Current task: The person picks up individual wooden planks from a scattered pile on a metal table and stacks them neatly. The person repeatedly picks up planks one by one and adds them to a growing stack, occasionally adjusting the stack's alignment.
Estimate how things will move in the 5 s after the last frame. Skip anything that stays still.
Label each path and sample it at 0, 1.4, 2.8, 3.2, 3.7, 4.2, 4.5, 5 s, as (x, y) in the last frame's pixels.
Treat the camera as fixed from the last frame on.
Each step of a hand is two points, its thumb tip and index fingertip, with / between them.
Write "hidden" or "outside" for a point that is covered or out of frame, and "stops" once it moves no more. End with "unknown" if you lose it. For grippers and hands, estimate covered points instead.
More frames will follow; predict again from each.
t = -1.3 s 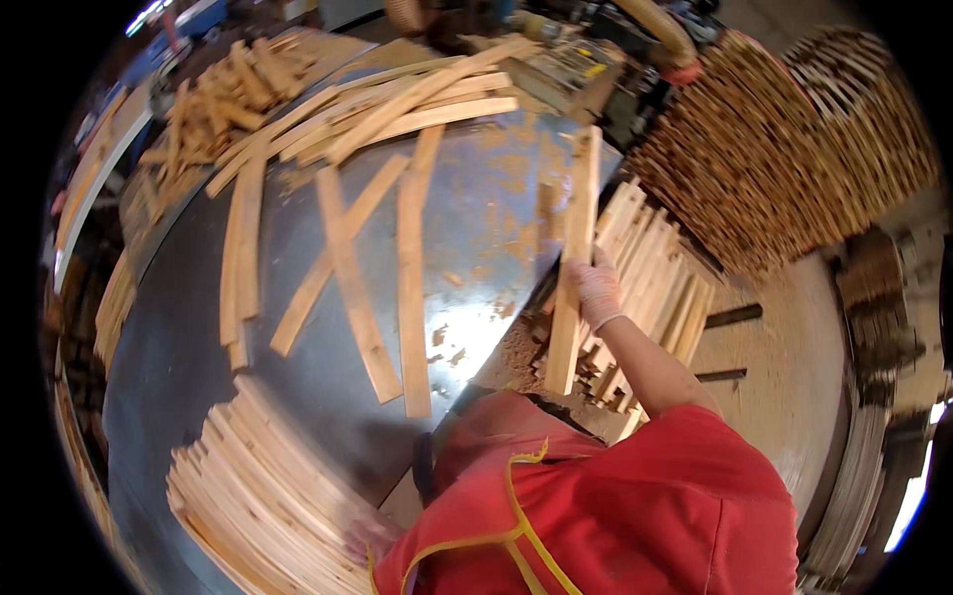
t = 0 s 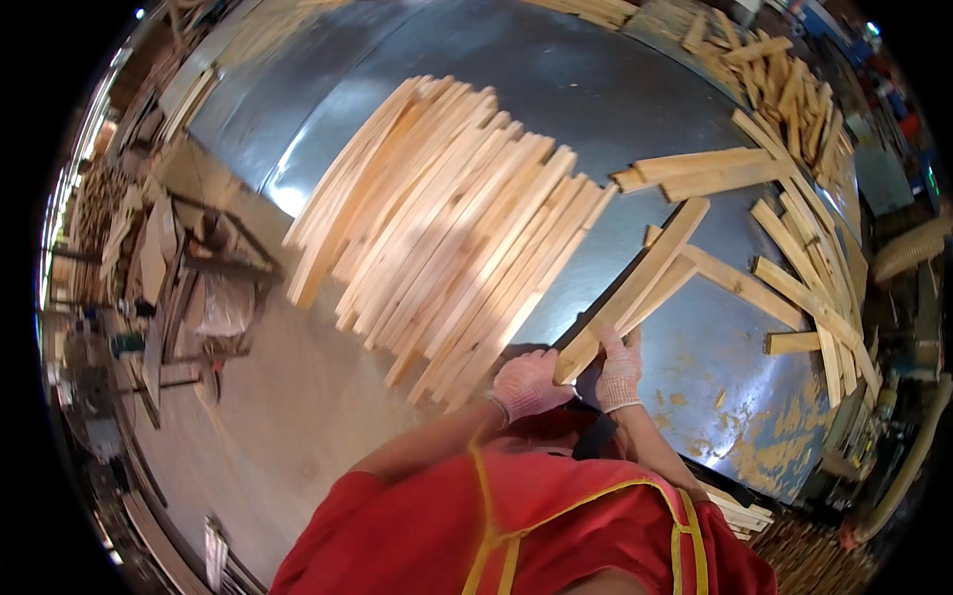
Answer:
stack of curved wooden planks: (447, 238) (447, 238) (447, 238) (447, 238) (447, 238) (447, 238) (447, 238) (432, 226)
bundle of wooden planks: hidden (636, 150) (525, 299) (496, 307) (540, 291) (521, 280) (526, 297) (526, 297)
curved wooden plank: hidden hidden hidden hidden (652, 240) (608, 289) (564, 245) (550, 247)
curved wooden plank: hidden hidden (683, 204) (689, 224) stops
left hand: (574, 394)/(549, 360) (603, 183)/(533, 139) (432, 398)/(438, 395) (382, 406)/(408, 401) (453, 375)/(465, 375) (487, 371)/(472, 319) (478, 332)/(459, 298) (356, 278)/(377, 284)
right hand: (602, 325)/(625, 313) (710, 177)/(707, 161) (656, 256)/(654, 251) (518, 260)/(500, 233) (641, 262)/(652, 243) (603, 296)/(609, 280) (538, 270)/(580, 230) (534, 280)/(573, 235)

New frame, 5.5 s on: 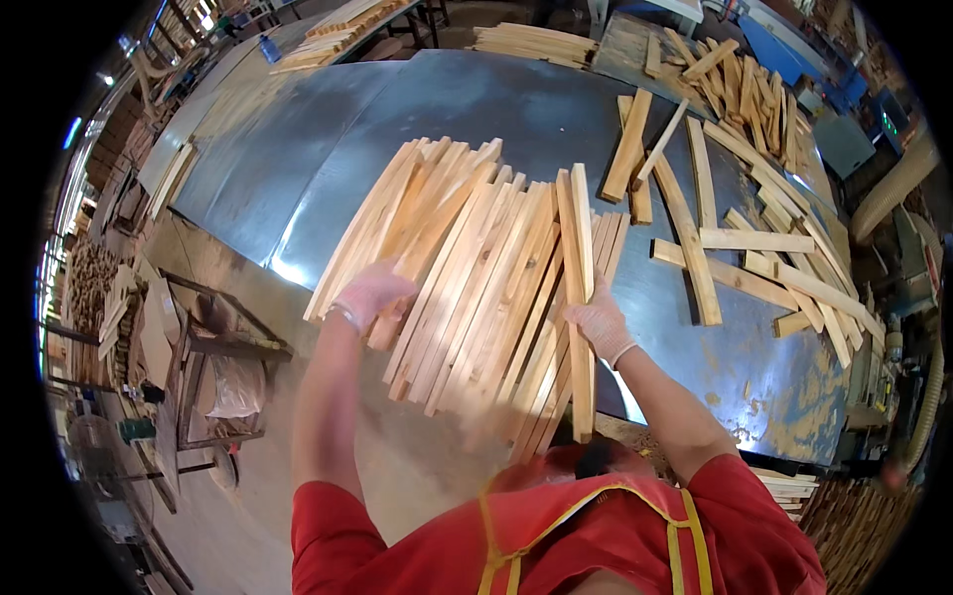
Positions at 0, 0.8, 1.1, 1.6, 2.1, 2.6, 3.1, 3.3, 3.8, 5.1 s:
stack of curved wooden planks: (462, 283) (466, 282) (440, 253) (335, 244) (322, 206) (331, 230) stops
curved wooden plank: (581, 297) (493, 249) hidden hidden hidden hidden hidden hidden hidden hidden
curved wooden plank: (625, 144) (625, 144) (625, 144) (625, 144) (625, 144) (615, 139) (540, 177) (427, 224) hidden hidden
curved wooden plank: (637, 171) (637, 171) (637, 171) (637, 171) (637, 171) (637, 171) (611, 136) (575, 165) (682, 72) (454, 218)
curved wooden plank: hidden hidden hidden hidden hidden (689, 219) (689, 219) (689, 219) (689, 219) (681, 276)
left hand: (406, 289)/(404, 283) (497, 346)/(459, 305) (434, 337)/(407, 299) (305, 283)/(287, 251) (395, 243)/(386, 206) (583, 193)/(577, 189) (496, 280)/(494, 274) (379, 328)/(366, 306) (427, 312)/(420, 272) (417, 296)/(415, 270)
right hand: (563, 312)/(588, 273) (591, 326)/(619, 304) (534, 321)/(564, 299) (384, 276)/(397, 273) (624, 174)/(644, 175) (625, 182)/(643, 177) (594, 197)/(610, 188) (549, 226)/(575, 219) (664, 149)/(667, 140) (660, 289)/(672, 281)

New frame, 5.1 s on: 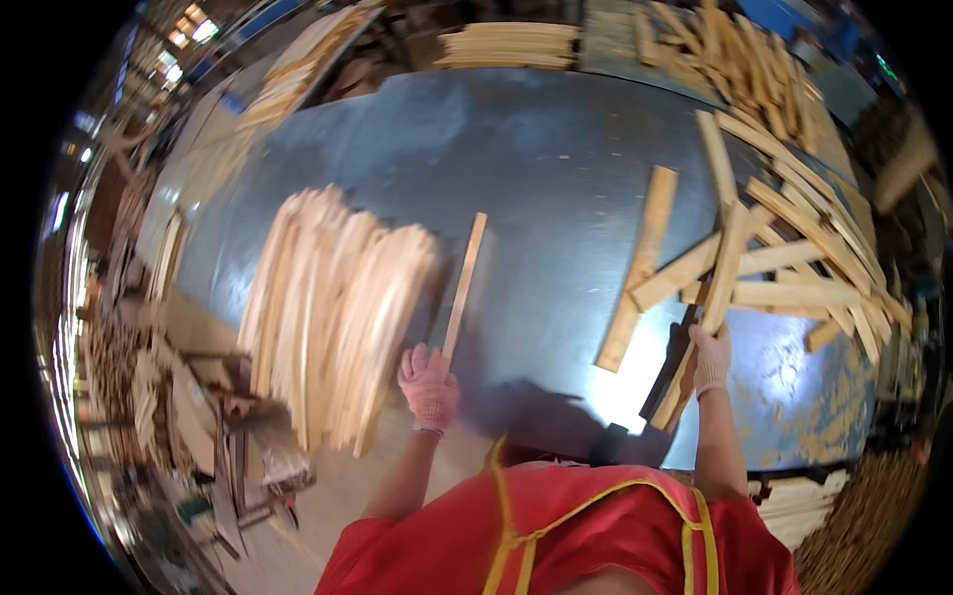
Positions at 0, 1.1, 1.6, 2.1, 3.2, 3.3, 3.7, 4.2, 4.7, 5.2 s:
curved wooden plank: (639, 268) (639, 268) (546, 320) (451, 317) hidden hidden hidden hidden hidden hidden
curved wooden plank: (712, 305) (724, 195) (640, 285) hidden (572, 290) (523, 294) hidden hidden hidden hidden
curved wooden plank: hidden hidden hidden (775, 331) (710, 327) (713, 328) (702, 317) hidden hidden hidden
curved wooden plank: hidden hidden hidden hidden hidden hidden (825, 256) (747, 230) (679, 286) (487, 363)
left hand: (443, 375)/(436, 351) (581, 351)/(553, 325) (552, 407)/(564, 382) (457, 398)/(440, 389) (537, 375)/(531, 339) (501, 381)/(488, 345) (450, 397)/(433, 369) (570, 417)/(567, 381) (593, 394)/(591, 366) (538, 395)/(540, 363)
right hand: (692, 328)/(703, 312) (734, 243)/(747, 218) (634, 340)/(629, 311) (625, 315)/(627, 277) (732, 310)/(726, 306) (713, 318)/(726, 312) (675, 366)/(712, 331) (748, 247)/(753, 204) (702, 289)/(670, 304) (589, 399)/(575, 366)

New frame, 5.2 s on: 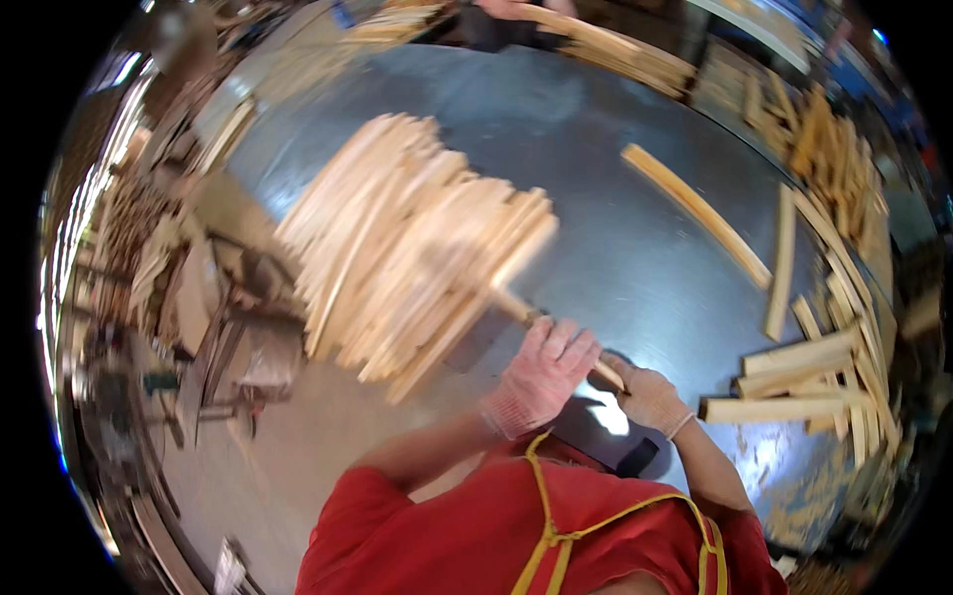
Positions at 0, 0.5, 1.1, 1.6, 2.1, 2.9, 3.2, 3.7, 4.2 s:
stack of curved wooden planks: (410, 253) (410, 253) (410, 253) (410, 253) (410, 253) (410, 253) (410, 253) (429, 270) (443, 275)
curved wooden plank: (543, 327) (362, 223) (477, 283) (477, 283) (477, 283) (477, 283) (477, 283) hidden hidden
curved wooden plank: (783, 260) (783, 260) (783, 260) (763, 259) (555, 273) hidden hidden hidden hidden
curved wooden plank: hidden hidden (805, 336) (805, 336) (805, 336) (790, 302) (707, 294) (444, 264) hidden
left hand: (579, 374)/(595, 343) (367, 278)/(341, 245) (411, 316)/(392, 270) (575, 395)/(577, 345) (501, 357)/(499, 329) (634, 395)/(627, 346) (630, 378)/(623, 357) (423, 349)/(420, 331) (490, 363)/(482, 328)
right hand: (616, 397)/(611, 363) (646, 383)/(654, 344) (747, 327)/(761, 308) (730, 311)/(748, 298) (711, 348)/(722, 332) (689, 373)/(694, 329) (602, 395)/(618, 356) (690, 367)/(703, 333) (754, 344)/(742, 319)

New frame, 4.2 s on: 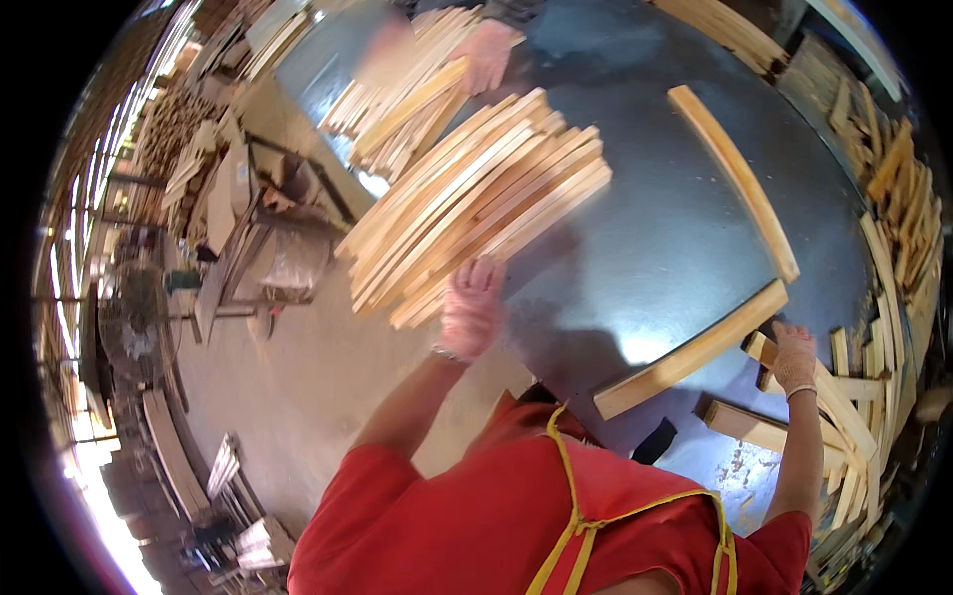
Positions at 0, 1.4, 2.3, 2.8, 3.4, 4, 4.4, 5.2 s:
stack of curved wooden planks: (474, 201) (471, 201) (471, 201) (471, 201) (470, 206) (471, 211) (471, 211) (485, 218)
curved wooden plank: (692, 353) (692, 353) (585, 242) hidden hidden hidden hidden hidden
curved wooden plank: hidden hidden (811, 306) (682, 297) (531, 226) hidden hidden hidden
curved wooden plank: hidden hidden (790, 387) (790, 387) (677, 362) (624, 289) (562, 260) (550, 230)
curved wooden plank: hidden hidden hidden (800, 345) (800, 345) (720, 294) (597, 266) (562, 245)
left hand: (503, 303)/(502, 264) (348, 260)/(346, 239) (529, 321)/(519, 277) (551, 292)/(553, 281) (455, 310)/(451, 284) (537, 328)/(541, 286) (525, 330)/(529, 310) (500, 308)/(511, 272)
right hand: (780, 359)/(776, 328) (650, 283)/(683, 261) (787, 283)/(799, 263) (627, 341)/(621, 316) (649, 356)/(688, 352) (698, 298)/(705, 269) (632, 340)/(645, 314) (608, 247)/(608, 236)

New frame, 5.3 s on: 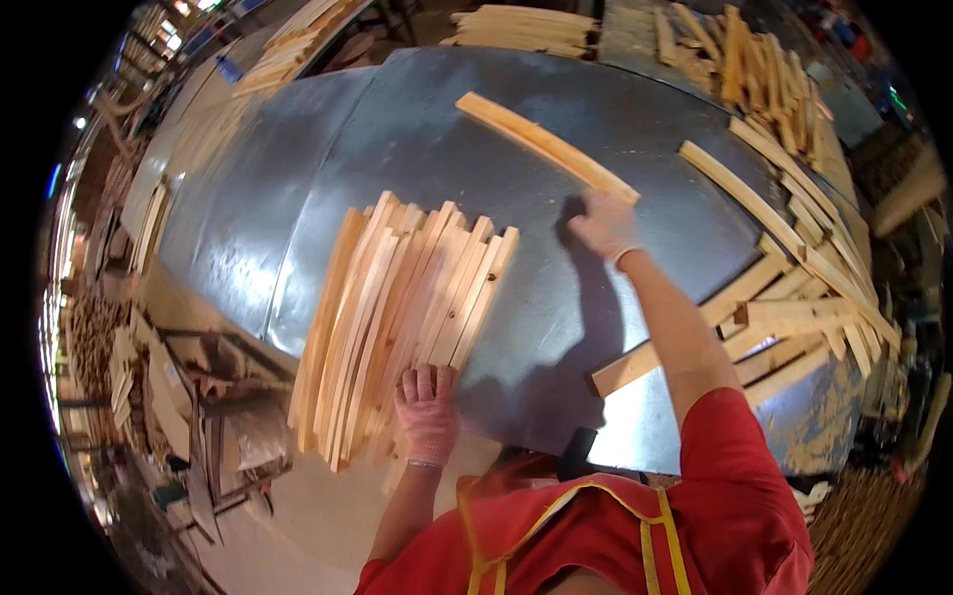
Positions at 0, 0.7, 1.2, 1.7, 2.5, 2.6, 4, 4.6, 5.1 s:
stack of curved wooden planks: (399, 324) (375, 346) (375, 346) (401, 331) (423, 382) (423, 382) (423, 382) (439, 397) (418, 311)
curved wooden plank: (546, 146) (578, 313) (473, 362) hidden hidden hidden hidden hidden hidden
curved wooden plank: hidden hidden hidden (609, 370) (545, 322) (538, 328) hidden hidden hidden
curved wooden plank: hidden hidden hidden hidden (626, 342) (583, 355) hidden hidden hidden
curved wooden plank: hidden hidden hidden (683, 315) (683, 315) (683, 315) (564, 322) (538, 296) (557, 235)
left hand: (450, 399)/(447, 369) (559, 414)/(538, 376) (476, 419)/(488, 391) (370, 405)/(364, 375) (523, 417)/(507, 394) (518, 422)/(503, 398) (529, 465)/(519, 440) (441, 383)/(431, 379) (457, 291)/(414, 268)
right hand: (578, 219)/(588, 208) (563, 354)/(561, 336) (516, 355)/(527, 349) (635, 310)/(643, 282) (601, 392)/(610, 364) (571, 404)/(592, 367) (548, 380)/(551, 372) (516, 353)/(536, 320) (509, 281)/(529, 243)

